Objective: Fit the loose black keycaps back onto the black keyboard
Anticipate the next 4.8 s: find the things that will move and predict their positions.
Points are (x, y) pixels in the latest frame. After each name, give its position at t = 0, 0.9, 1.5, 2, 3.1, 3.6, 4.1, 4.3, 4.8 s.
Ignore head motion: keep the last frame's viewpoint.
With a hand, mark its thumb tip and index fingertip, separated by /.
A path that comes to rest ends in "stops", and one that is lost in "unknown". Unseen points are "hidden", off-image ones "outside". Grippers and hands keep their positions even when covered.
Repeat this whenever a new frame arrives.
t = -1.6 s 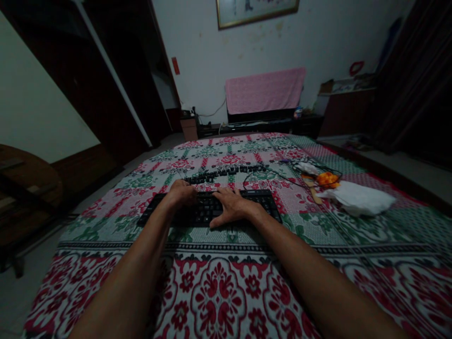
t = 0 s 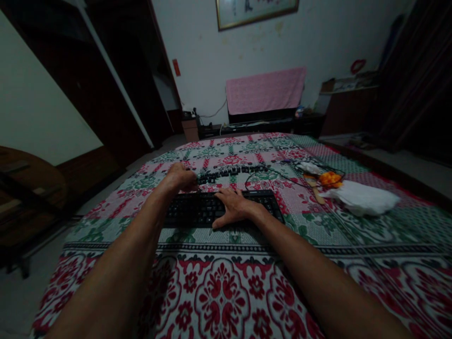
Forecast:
small black-handled screwdriver: hidden (197, 177) (197, 178) (180, 177) stops
black keycap: hidden (211, 184) (212, 185) (219, 178) (220, 185) (224, 184) (224, 183) (223, 184) (219, 179)
left hand: (196, 181)/(195, 180) (209, 177)/(207, 178) (210, 177)/(208, 177) (191, 174)/(190, 175) stops
right hand: (214, 230)/(213, 197) (215, 192)/(210, 186) (216, 192)/(210, 185) (220, 183)/(217, 179) (227, 185)/(219, 186) (227, 186)/(226, 185) (227, 188)/(223, 184) (226, 187)/(224, 188) (221, 181)/(218, 178)

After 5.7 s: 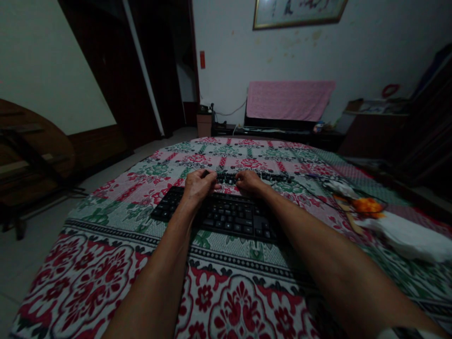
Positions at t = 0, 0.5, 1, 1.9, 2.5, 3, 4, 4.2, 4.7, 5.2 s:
small black-handled screwdriver: (205, 174) (208, 180) (214, 182) (222, 188) (222, 187) (229, 191) (224, 195) (223, 193) (223, 191) (227, 192)
left hand: (220, 174)/(216, 175) (221, 181)/(220, 184) (223, 189)/(224, 188) (228, 195)/(227, 194) (228, 196)/(228, 195) (231, 198)/(234, 200) (228, 206)/(231, 202) (228, 204)/(230, 201) stops
right hand: (239, 184)/(235, 179) (245, 187)/(242, 181) (245, 199)/(244, 197) (246, 202)/(244, 201) (247, 202)/(244, 202) (247, 203)/(245, 202) (238, 238)/(234, 197) stops

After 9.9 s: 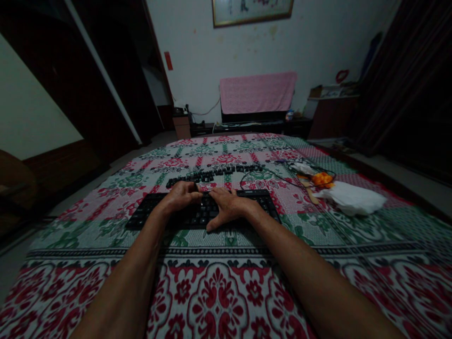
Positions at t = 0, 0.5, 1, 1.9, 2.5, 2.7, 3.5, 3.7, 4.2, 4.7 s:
small black-handled screwdriver: (193, 188) (192, 188) (191, 188) (196, 186) (193, 160) (188, 159) (196, 172) (194, 172) (186, 174) (184, 174)
black keycap: hidden hidden hidden hidden hidden hidden (208, 184) (207, 183) (214, 183) (216, 177)
left hand: (203, 195)/(202, 196) (202, 196)/(201, 198) (202, 195)/(201, 196) (204, 194)/(202, 195) (203, 174)/(200, 176) (200, 168)/(197, 170) (208, 180)/(205, 177) (207, 179)/(206, 175) (195, 179)/(195, 177) (191, 179)/(193, 176)
right hand: (209, 233)/(207, 195) (208, 233)/(208, 195) (209, 233)/(207, 195) (209, 232)/(207, 195) (208, 232)/(208, 194) (209, 233)/(208, 194) (209, 184)/(205, 185) (210, 185)/(209, 182) (215, 184)/(213, 178) (220, 179)/(216, 177)

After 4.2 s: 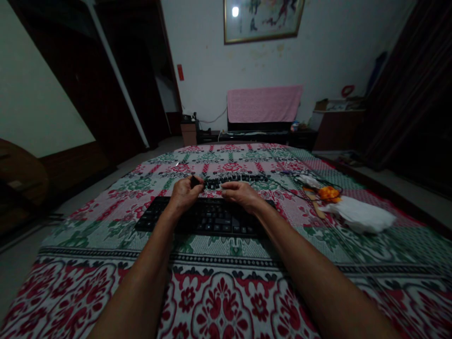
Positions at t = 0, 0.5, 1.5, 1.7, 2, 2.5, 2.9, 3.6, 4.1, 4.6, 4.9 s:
small black-handled screwdriver: (194, 181) (192, 180) (192, 180) (192, 180) (192, 180) (194, 182) (202, 188) (205, 193) (208, 195) stops
left hand: (202, 185)/(203, 183) (199, 185)/(201, 183) (199, 185)/(201, 183) (199, 185)/(201, 183) (199, 185)/(200, 183) (201, 187)/(202, 184) (210, 196)/(210, 193) (214, 202)/(213, 198) (216, 205)/(216, 201) stops
right hand: (222, 192)/(220, 186) (226, 187)/(222, 184) (227, 186)/(221, 183) (226, 185)/(221, 183) (226, 186)/(221, 183) (225, 184)/(223, 183) (234, 199)/(231, 199) (235, 202)/(233, 202) (236, 202)/(234, 204) (236, 203)/(234, 204) (226, 213)/(228, 201)

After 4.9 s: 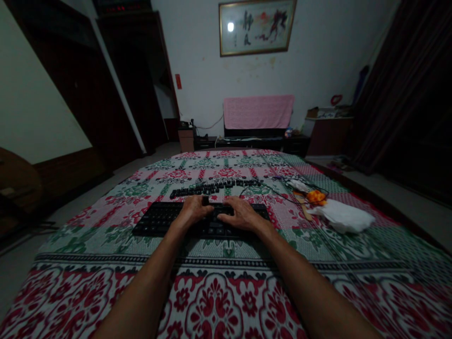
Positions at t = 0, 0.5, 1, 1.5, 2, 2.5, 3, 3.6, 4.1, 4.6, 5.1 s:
small black-handled screwdriver: (206, 200) (204, 199) (193, 193) (202, 193) (203, 191) (189, 187) (186, 187) (180, 186) stops
black keycap: hidden hidden hidden (215, 205) (217, 203) (220, 194) (223, 193) (222, 191) (221, 191) (222, 188) (223, 187)
left hand: (212, 207)/(209, 209) (209, 206)/(207, 208) (205, 202)/(203, 203) (214, 200)/(212, 205) (216, 194)/(213, 196) (203, 189)/(200, 191) (200, 189)/(197, 191) (194, 187)/(190, 189) stops
right hand: (220, 217)/(222, 206) (219, 241)/(218, 206) (219, 243)/(218, 207) (216, 211)/(214, 209) (220, 207)/(216, 205) (222, 193)/(221, 194) (225, 197)/(222, 190) (224, 192)/(223, 194) (225, 194)/(223, 194) (225, 191)/(222, 190) (226, 190)/(224, 190)

